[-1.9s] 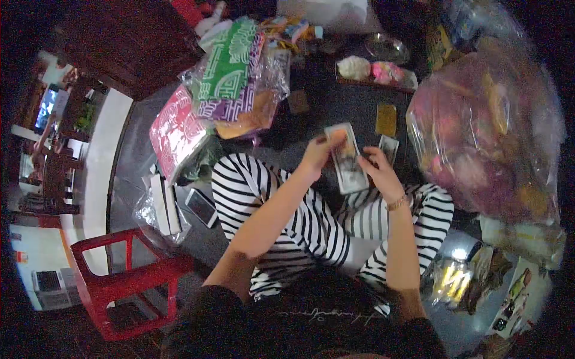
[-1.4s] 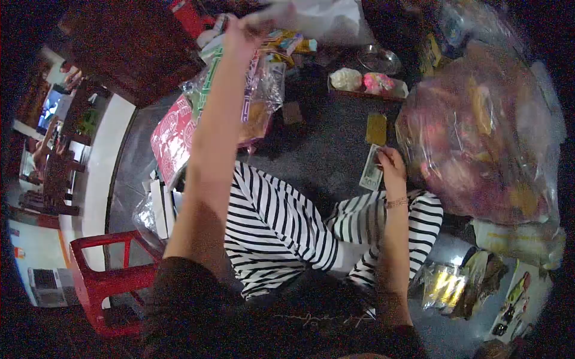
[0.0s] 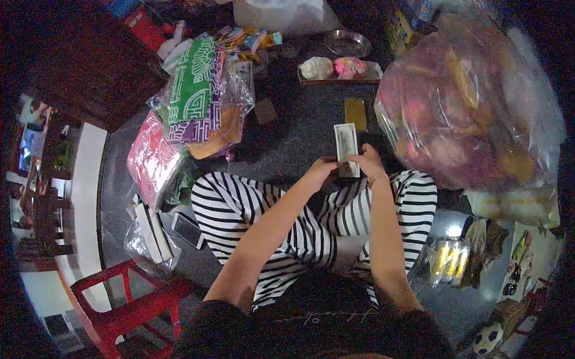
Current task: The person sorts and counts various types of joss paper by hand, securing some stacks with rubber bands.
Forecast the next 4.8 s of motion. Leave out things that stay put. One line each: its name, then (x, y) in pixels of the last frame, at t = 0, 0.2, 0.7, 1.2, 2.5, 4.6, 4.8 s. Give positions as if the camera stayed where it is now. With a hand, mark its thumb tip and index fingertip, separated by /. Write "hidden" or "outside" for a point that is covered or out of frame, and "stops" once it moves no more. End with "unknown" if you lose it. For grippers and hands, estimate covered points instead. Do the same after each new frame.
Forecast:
thin stack of dollar-style joss notes: (347, 150) (339, 147) (301, 38) (315, 49) stops
left hand: (337, 164)/(342, 161) (334, 153)/(337, 151) (303, 41)/(305, 41) (283, 107)/(287, 108) (318, 164)/(314, 150) stops
right hand: (349, 158)/(358, 149) (343, 154)/(351, 146) (342, 145)/(345, 145) (337, 150)/(339, 149) (442, 256)/(445, 248) (439, 244)/(445, 241) (440, 245)/(446, 240)

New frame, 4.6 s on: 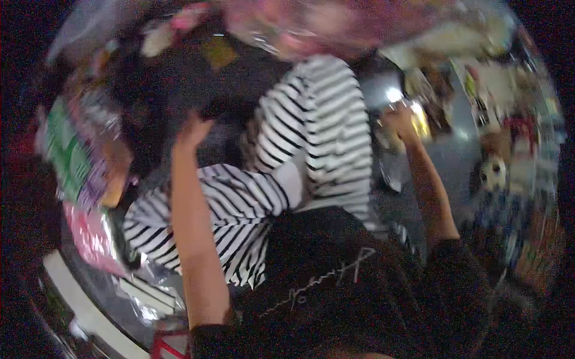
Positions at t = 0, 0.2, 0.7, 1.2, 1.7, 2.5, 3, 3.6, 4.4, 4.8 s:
thick joss money stack with blue-striped edges: hidden hidden (302, 38) (199, 105) (202, 105) (207, 107) (219, 97) (213, 103) (211, 108) (211, 117)
clear plastic wrapper: hidden hidden (302, 38) (199, 105) (201, 103) (206, 103) (220, 94) (215, 101) (212, 105) (213, 113)
left hand: (212, 121)/(198, 110) (210, 121)/(198, 111) (211, 119)/(187, 89) (208, 114)/(179, 92) (198, 94)/(190, 90) (192, 98)/(190, 96) (230, 109)/(205, 85) (223, 116)/(198, 94) (221, 121)/(189, 98) (215, 132)/(190, 104)
right hand: (385, 114)/(390, 108) (387, 114)/(390, 106) (314, 58)/(360, 17) (204, 109)/(199, 91) (211, 88)/(214, 80) (220, 94)/(226, 88) (230, 85)/(234, 81) (218, 91)/(224, 86) (224, 98)/(222, 92) (224, 108)/(223, 100)

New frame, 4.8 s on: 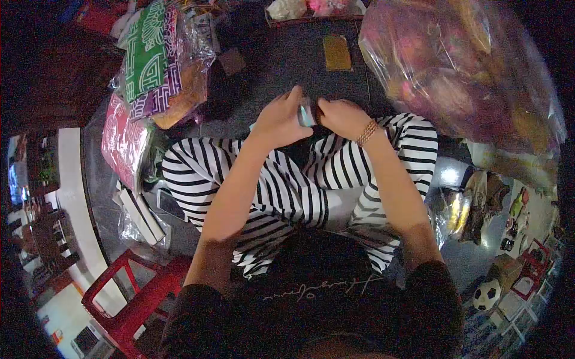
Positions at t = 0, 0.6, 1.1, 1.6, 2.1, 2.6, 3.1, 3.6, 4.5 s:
thick joss money stack with blue-striped edges: (307, 113) (302, 108) (303, 110) (304, 107) (306, 110) (316, 111) (307, 97) (315, 113) (316, 111)
clear plastic wrapper: (311, 111) (307, 106) (307, 108) (309, 105) (313, 109) (323, 110) (310, 97) (316, 111) (316, 108)
left hand: (305, 130)/(297, 90) (302, 126)/(295, 91) (303, 127)/(293, 92) (305, 126)/(296, 88) (313, 126)/(302, 95) (321, 123)/(312, 90) (311, 117)/(297, 81) (319, 123)/(313, 91) (310, 100)/(306, 91)
right hand: (323, 113)/(325, 105) (315, 109)/(317, 100) (319, 110)/(321, 101) (321, 107)/(323, 97) (321, 102)/(324, 97) (342, 86)/(333, 84) (334, 89)/(331, 94) (331, 101)/(332, 97) (322, 103)/(324, 93)

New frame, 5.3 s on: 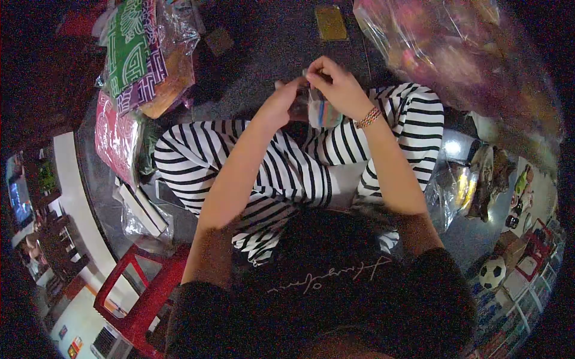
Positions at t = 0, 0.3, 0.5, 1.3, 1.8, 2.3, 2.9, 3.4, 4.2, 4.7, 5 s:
thick joss money stack with blue-striped edges: (319, 108) (307, 92) (294, 84) (298, 62) (285, 59) (293, 61) (296, 63) (300, 63) (310, 75) (302, 77) (305, 89)
clear plastic wrapper: (315, 97) (312, 91) (303, 85) (323, 61) (300, 60) (305, 62) (324, 61) (323, 51) (341, 46) (339, 45) (348, 42)
shiny gold foil joss paper: hidden hidden hidden hidden hidden hidden hidden hidden (315, 77) (301, 77) (298, 83)
left hand: (301, 74)/(309, 77) (299, 74)/(312, 76) (290, 65)/(299, 65) (283, 49)/(294, 46) (256, 44)/(289, 37) (273, 43)/(296, 43) (293, 56)/(302, 54) (291, 52)/(289, 50) (299, 59)/(320, 63) (304, 59)/(315, 67) (307, 67)/(326, 82)
right hand: (310, 77)/(315, 73) (308, 105)/(306, 87) (305, 105)/(301, 84) (350, 44)/(345, 46) (360, 45)/(354, 44) (317, 64)/(324, 63) (339, 52)/(336, 49) (323, 58)/(320, 56) (360, 38)/(345, 37) (350, 52)/(347, 44) (362, 47)/(361, 43)

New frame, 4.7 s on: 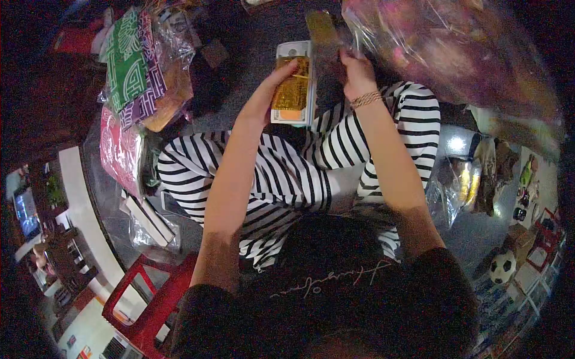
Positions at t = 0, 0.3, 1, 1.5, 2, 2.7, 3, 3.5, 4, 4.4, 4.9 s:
thick joss money stack with blue-striped edges: (293, 84) (296, 95) (269, 84) (274, 84) (274, 77) (278, 80) (278, 78) (282, 84) (281, 84) (282, 90) (286, 99)
clear plastic wrapper: (328, 49) (337, 46) (316, 55) hidden hidden hidden hidden hidden hidden hidden hidden
shiny gold foil joss paper: (292, 84) (288, 90) (270, 83) (276, 85) (275, 77) (282, 81) (280, 80) (272, 87) (276, 87) (276, 89) (282, 98)
yellow rubber band: hidden hidden hidden hidden (275, 70) (280, 75) (279, 73) (278, 78) (288, 74) (290, 75) (295, 84)
left hand: (293, 67)/(305, 73) (295, 74)/(316, 87) (272, 70)/(267, 66) (275, 68)/(265, 66) (261, 57)/(278, 57) (263, 56)/(265, 59) (257, 53)/(270, 54) (256, 57)/(282, 58) (261, 53)/(287, 59) (268, 53)/(291, 63) (282, 60)/(303, 74)
right hand: (340, 55)/(336, 47) (351, 49)/(350, 45) (366, 45)/(351, 40) (484, 88)/(483, 55) (292, 81)/(295, 78) (284, 87)/(293, 78) (291, 79)/(302, 73) (292, 80)/(292, 74) (302, 70)/(304, 67) (306, 70)/(314, 64) (308, 70)/(314, 85)

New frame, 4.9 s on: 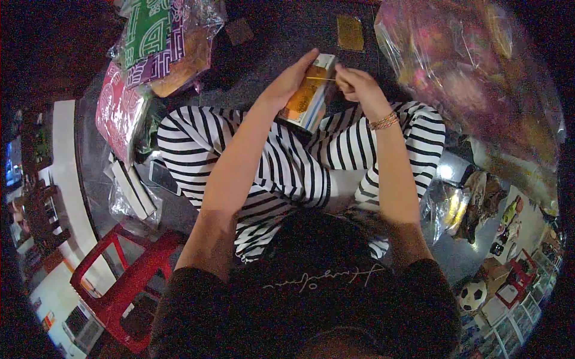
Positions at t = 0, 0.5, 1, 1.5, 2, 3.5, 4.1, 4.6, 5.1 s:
thick joss money stack with blue-striped edges: (309, 92) (321, 115) (303, 79) (308, 77) (318, 74) (326, 72) (327, 74) (333, 71) (328, 73)
shiny gold foil joss paper: (305, 89) (318, 112) (303, 80) (306, 80) (310, 77) (239, 37) (241, 38) (241, 39) (241, 32)
left hand: (316, 53)/(332, 72) (336, 79)/(322, 80) (292, 45)/(317, 56) (319, 57)/(295, 53) (323, 72)/(296, 49) (261, 41)/(227, 25) (248, 68)/(238, 52) (248, 59)/(235, 34) (246, 55)/(236, 29)
right hand: (339, 69)/(340, 84) (379, 52)/(380, 66) (341, 68)/(345, 72) (319, 79)/(316, 71) (323, 80)/(340, 72) (325, 75)/(349, 73) (326, 73)/(342, 76) (333, 72)/(352, 74) (326, 75)/(351, 74)

